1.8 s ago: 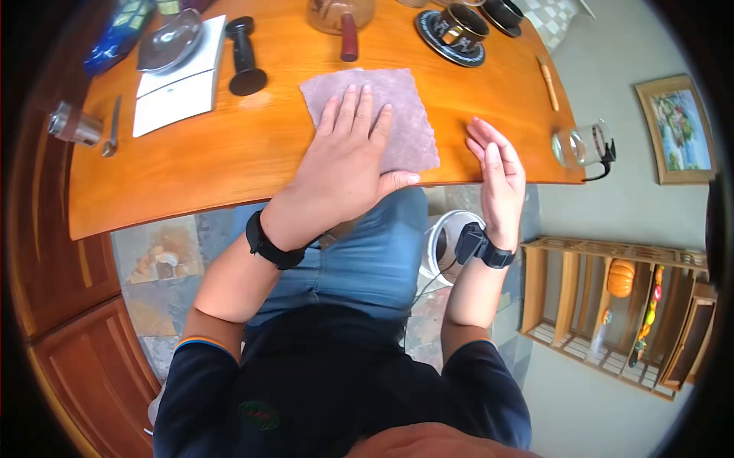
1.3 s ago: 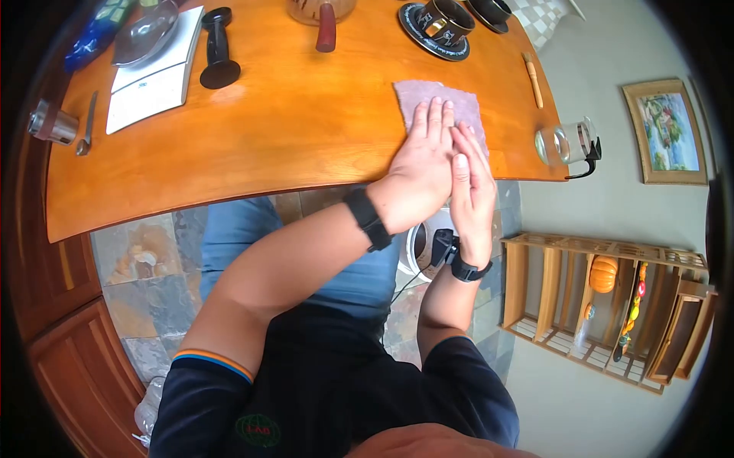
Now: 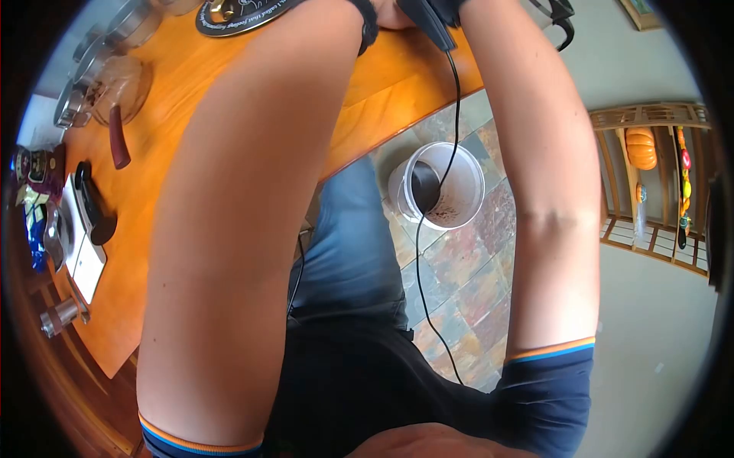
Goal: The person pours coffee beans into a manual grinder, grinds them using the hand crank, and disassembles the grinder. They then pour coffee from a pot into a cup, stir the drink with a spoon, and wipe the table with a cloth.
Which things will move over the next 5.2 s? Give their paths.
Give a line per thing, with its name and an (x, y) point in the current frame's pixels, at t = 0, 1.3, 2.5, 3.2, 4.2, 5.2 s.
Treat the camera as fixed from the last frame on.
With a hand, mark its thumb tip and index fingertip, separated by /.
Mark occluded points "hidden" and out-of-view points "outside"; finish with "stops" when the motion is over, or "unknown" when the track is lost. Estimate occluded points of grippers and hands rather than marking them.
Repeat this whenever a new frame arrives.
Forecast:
pink cleaning cloth: hidden hidden (158, 267) (123, 336) (111, 356) (118, 340)
left hand: (436, 65)/(411, 49) (422, 75)/(399, 32) (213, 298)/(162, 254) (136, 350)/(125, 350) (100, 349)/(87, 346) (119, 339)/(95, 330)
right hand: (391, 21)/(385, 29) (368, 20)/(354, 52) (195, 325)/(150, 281) (255, 142)/(256, 138) (264, 144)/(263, 137) (254, 157)/(253, 148)

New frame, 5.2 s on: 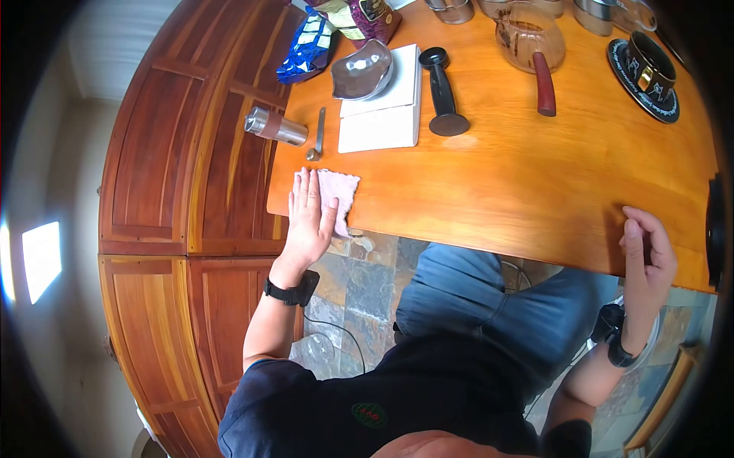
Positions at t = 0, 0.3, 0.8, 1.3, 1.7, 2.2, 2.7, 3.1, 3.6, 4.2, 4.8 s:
pink cleaning cloth: (329, 202) (365, 206) (448, 217) (532, 206) (529, 170) (504, 149) (513, 138) (562, 185) (565, 193) (683, 245) (697, 242)
left hand: (333, 202)/(311, 172) (374, 217)/(352, 171) (466, 249)/(465, 176) (555, 235)/(563, 154) (556, 169)/(532, 91) (535, 147)/(496, 84) (545, 137)/(502, 76) (585, 192)/(548, 105) (442, 175)/(442, 162) (411, 168)/(406, 157) (413, 172)/(408, 156)
right hand: (629, 225)/(627, 214) (628, 224)/(627, 215) (625, 227)/(629, 215) (628, 227)/(630, 219) (635, 233)/(635, 225) (633, 233)/(632, 225) (634, 231)/(631, 227) (627, 235)/(627, 231) (558, 266)/(575, 205) (677, 287)/(694, 252) (690, 277)/(704, 220)

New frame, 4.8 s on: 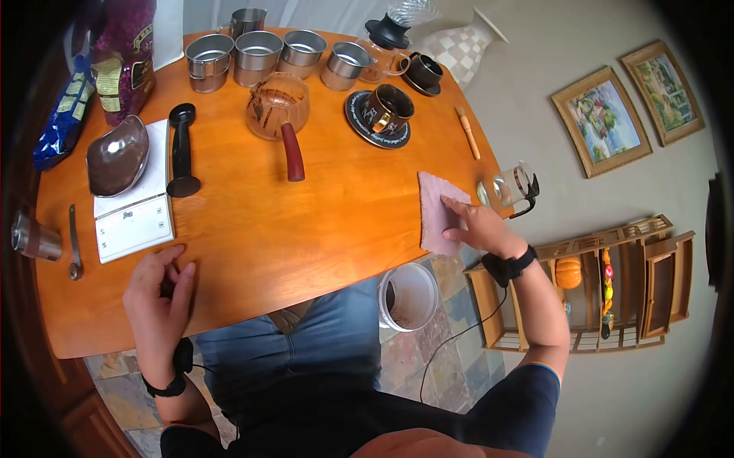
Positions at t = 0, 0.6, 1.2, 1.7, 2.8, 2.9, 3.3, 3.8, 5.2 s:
pink cleaning cloth: (444, 214) (442, 173) (434, 139) (432, 126) (439, 162) (440, 171) (441, 215) (452, 204) (356, 195)
right hand: (448, 237)/(445, 198) (446, 191)/(434, 153) (442, 152)/(420, 121) (438, 138)/(421, 109) (443, 178)/(434, 144) (446, 189)/(435, 153) (445, 240)/(450, 204) (461, 223)/(462, 191) (376, 222)/(353, 185)

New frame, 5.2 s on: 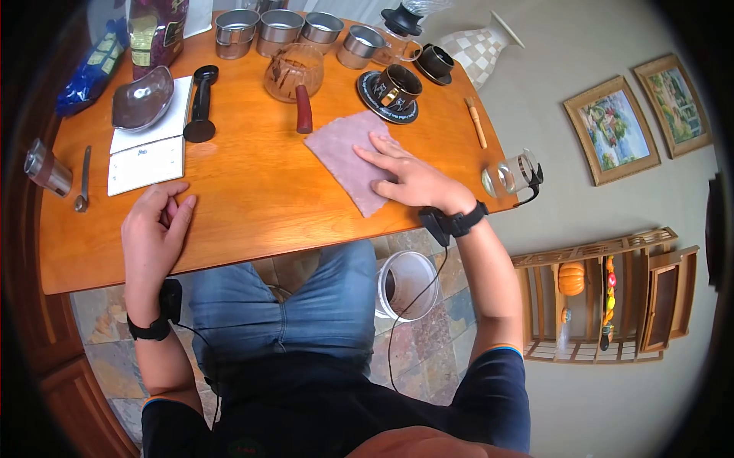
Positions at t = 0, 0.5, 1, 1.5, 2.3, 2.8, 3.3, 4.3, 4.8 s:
pink cleaning cloth: (360, 158) (341, 151) (435, 169) (424, 180) (357, 129) (390, 166) (461, 191) (259, 208) (262, 197)
right hand: (378, 186)/(358, 148) (363, 180)/(345, 143) (438, 195)/(438, 165) (421, 203)/(426, 176) (350, 149)/(357, 127) (389, 192)/(390, 163) (457, 209)/(462, 190) (255, 249)/(252, 207) (392, 185)/(392, 170)

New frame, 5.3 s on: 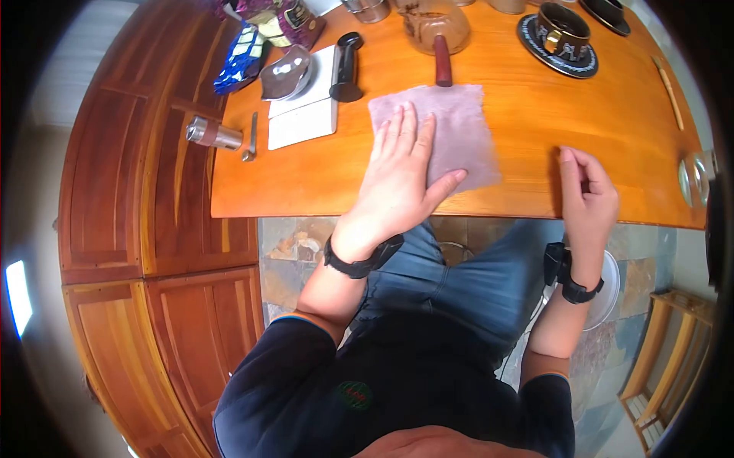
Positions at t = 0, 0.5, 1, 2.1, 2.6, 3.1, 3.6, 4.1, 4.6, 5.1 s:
pink cleaning cloth: (435, 140) (412, 172) (315, 184) hidden (525, 167) (542, 166) (638, 158) (631, 132) (647, 127) (649, 125)
left hand: (459, 177)/(426, 115) (427, 222)/(410, 150) (334, 226)/(306, 169) unknown
right hand: (565, 154)/(567, 152) (573, 156)/(570, 152) (572, 156)/(572, 152) (565, 160)/(572, 154) (589, 180)/(585, 170) (547, 219)/(557, 191) (639, 195)/(647, 183) (623, 164)/(640, 149) (644, 154)/(654, 142) (645, 154)/(654, 140)

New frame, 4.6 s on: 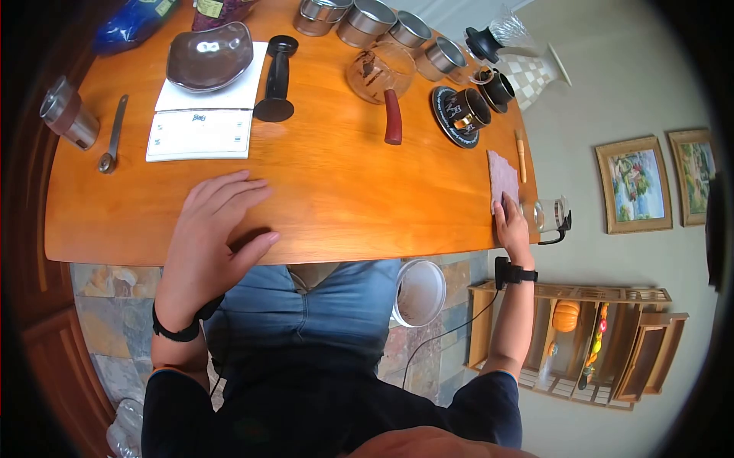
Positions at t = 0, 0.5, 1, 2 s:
right hand: (498, 203)/(505, 195) (497, 203)/(504, 192) (496, 219)/(502, 206) (495, 213)/(503, 202)

